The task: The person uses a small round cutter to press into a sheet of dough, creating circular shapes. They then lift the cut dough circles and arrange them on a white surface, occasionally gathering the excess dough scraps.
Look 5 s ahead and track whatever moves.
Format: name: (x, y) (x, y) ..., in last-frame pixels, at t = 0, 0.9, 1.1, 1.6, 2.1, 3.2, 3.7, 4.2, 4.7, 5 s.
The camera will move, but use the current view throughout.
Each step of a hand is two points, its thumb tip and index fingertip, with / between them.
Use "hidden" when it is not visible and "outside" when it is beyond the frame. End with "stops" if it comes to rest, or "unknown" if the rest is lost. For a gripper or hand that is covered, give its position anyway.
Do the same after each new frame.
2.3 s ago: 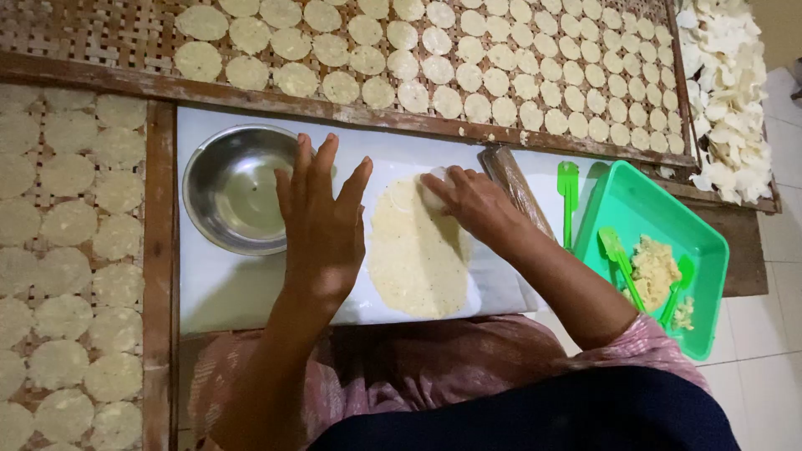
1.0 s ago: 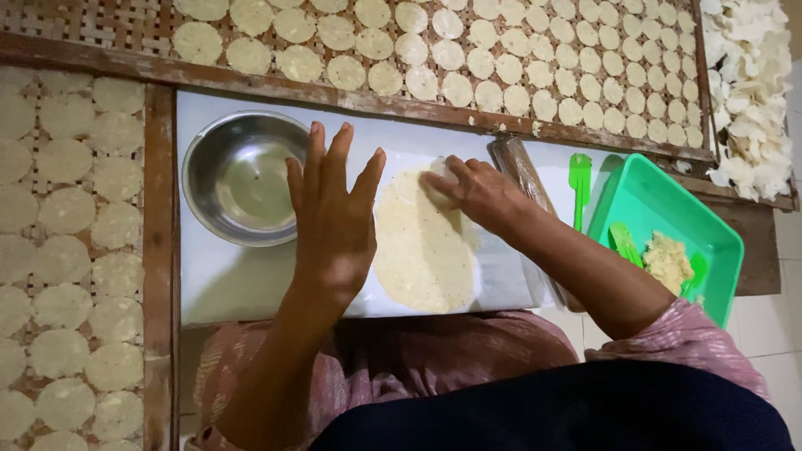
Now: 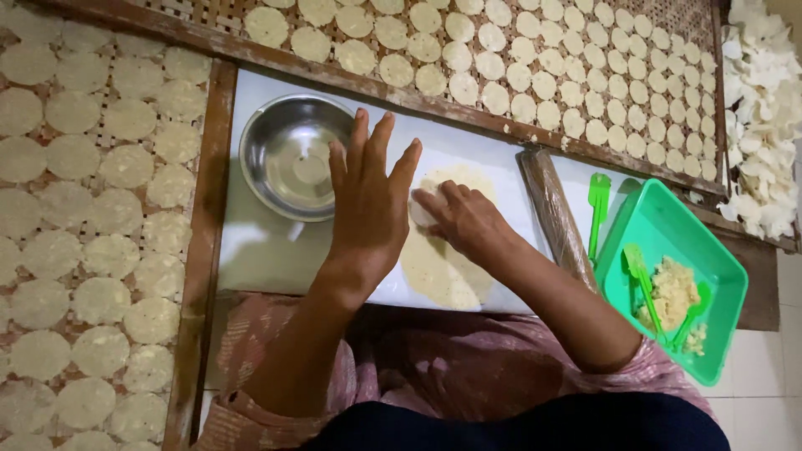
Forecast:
small round translucent plastic cutter: (424, 208) (424, 209) (422, 208) (423, 207) (487, 216) (448, 215) (447, 216) (446, 216) (444, 215) (509, 199)
left hand: (397, 186)/(416, 144) (401, 184)/(416, 153) (399, 182)/(416, 151) (402, 191)/(419, 152) (394, 199)/(417, 157) (391, 204)/(417, 157) (391, 202)/(418, 159) (391, 202)/(422, 159) stops
right hand: (430, 229)/(416, 190) (428, 229)/(421, 190) (428, 230)/(421, 186) (423, 229)/(425, 198) (481, 230)/(476, 194) (445, 230)/(452, 193) (454, 233)/(453, 192) (460, 235)/(443, 198) (439, 233)/(452, 201) (503, 214)/(508, 177)

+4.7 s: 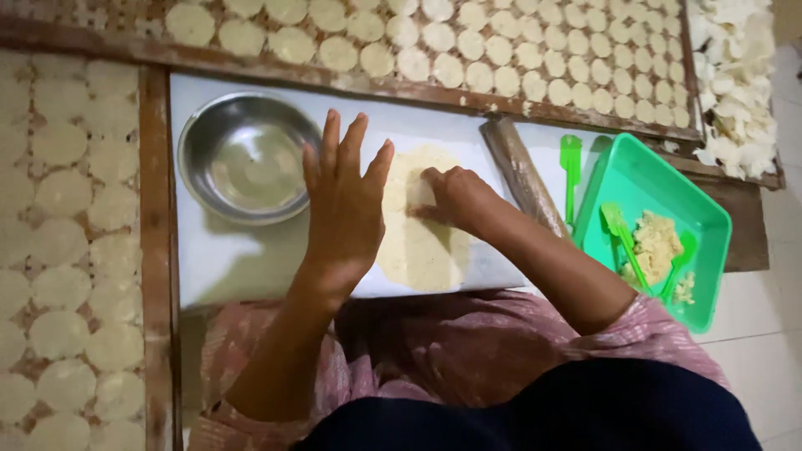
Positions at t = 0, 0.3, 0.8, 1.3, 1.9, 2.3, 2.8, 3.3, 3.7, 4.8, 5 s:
small round translucent plastic cutter: (424, 195) (483, 171) (459, 193) (454, 191) (450, 194) (446, 192) (453, 196) (439, 190) (442, 194) (389, 231) (383, 230)
left hand: (367, 193)/(389, 147) (364, 192)/(385, 148) (363, 195)/(383, 148) (362, 194)/(384, 148) (371, 190)/(393, 149) (381, 190)/(403, 153) (367, 194)/(384, 153) (385, 187)/(404, 140) (393, 182)/(413, 136) (284, 189)/(305, 150) (288, 191)/(308, 153)
right hand: (420, 214)/(430, 180) (478, 187)/(480, 148) (469, 212)/(455, 174) (464, 211)/(450, 173) (458, 215)/(438, 176) (446, 212)/(446, 173) (458, 214)/(450, 175) (447, 217)/(429, 177) (439, 213)/(445, 174) (394, 253)/(383, 212) (389, 253)/(378, 210)

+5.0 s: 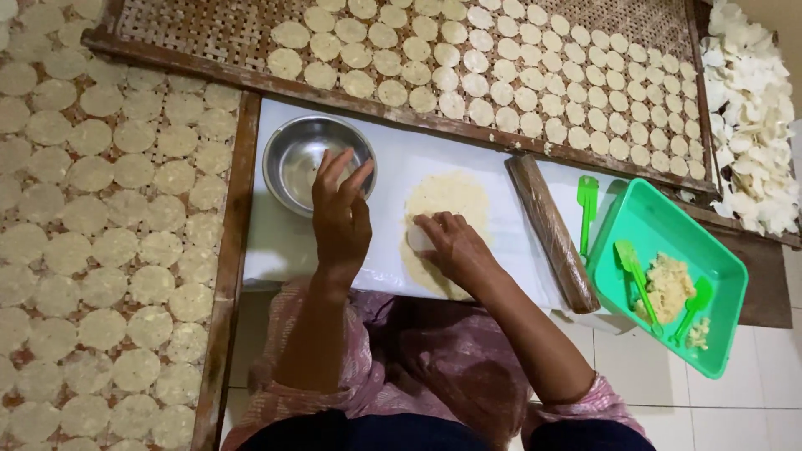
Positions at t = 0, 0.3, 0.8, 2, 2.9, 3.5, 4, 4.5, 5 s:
small round translucent plastic cutter: (421, 236) (416, 236) (414, 235) (414, 231) (416, 234) (415, 233) (415, 235) (418, 236) (451, 222)
right hand: (424, 256)/(418, 218) (422, 256)/(413, 220) (421, 255)/(409, 219) (407, 251)/(425, 215) (422, 253)/(412, 216) (421, 250)/(415, 216) (416, 258)/(410, 223) (407, 257)/(421, 210) (450, 240)/(443, 200)

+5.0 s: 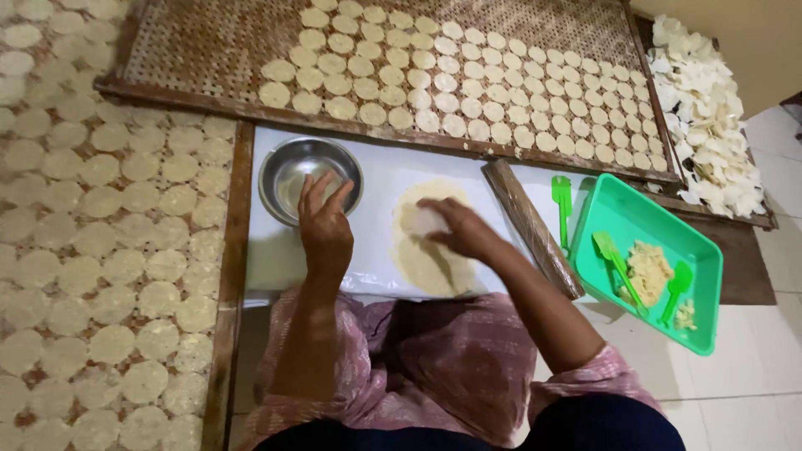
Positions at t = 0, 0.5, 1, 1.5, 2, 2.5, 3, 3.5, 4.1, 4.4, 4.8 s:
small round translucent plastic cutter: (429, 222) (445, 239) (418, 241) (433, 241) (404, 245) (403, 246) (402, 244) (449, 245) (433, 247) stops
right hand: (430, 239)/(419, 202) (451, 257)/(438, 223) (428, 256)/(411, 224) (442, 258)/(427, 225) (418, 261)/(397, 230) (417, 263)/(398, 232) (413, 259)/(396, 229) (453, 264)/(442, 226) (441, 264)/(428, 229) (442, 266)/(434, 231) (446, 267)/(424, 230)

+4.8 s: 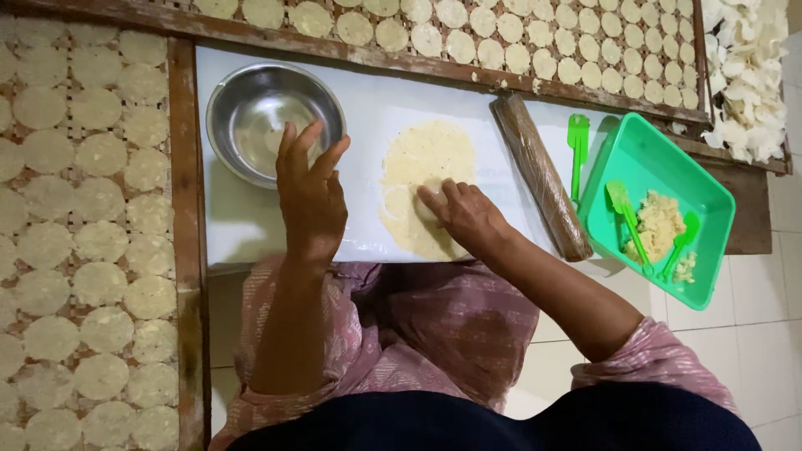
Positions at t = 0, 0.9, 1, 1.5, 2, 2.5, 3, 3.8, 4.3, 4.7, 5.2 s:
small round translucent plastic cutter: (429, 204) (426, 202) (426, 202) (426, 202) (499, 186) (468, 205) (460, 203) (454, 201) (455, 202) (463, 199) (411, 232)
right hand: (441, 225)/(420, 184) (427, 221)/(434, 182) (425, 220)/(437, 181) (427, 221)/(433, 184) (492, 206)/(497, 170) (470, 226)/(464, 185) (464, 224)/(458, 186) (452, 218)/(461, 182) (453, 219)/(462, 183) (454, 217)/(466, 178) (415, 251)/(409, 212)

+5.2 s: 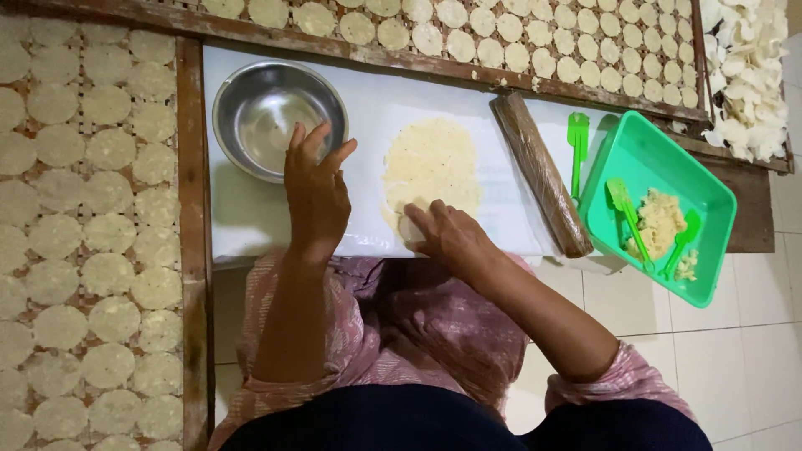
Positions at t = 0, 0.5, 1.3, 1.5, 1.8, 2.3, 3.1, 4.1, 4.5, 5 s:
small round translucent plastic cutter: (412, 227) (409, 224) (408, 227) (405, 225) (407, 224) (435, 214) (444, 233) (438, 233) stops
left hand: (340, 171)/(357, 143) (337, 169)/(357, 143) (339, 170)/(359, 145) (339, 167)/(360, 146) (340, 168)/(362, 149) (336, 166)/(351, 137) (319, 160)/(346, 134) stops
right hand: (416, 246)/(410, 207) (412, 245)/(405, 207) (415, 247)/(394, 211) (437, 225)/(406, 229) (402, 243)/(413, 203) (437, 193)/(430, 207) (449, 250)/(438, 211) (436, 229)/(443, 237) (444, 249)/(430, 213) (433, 248)/(447, 212)

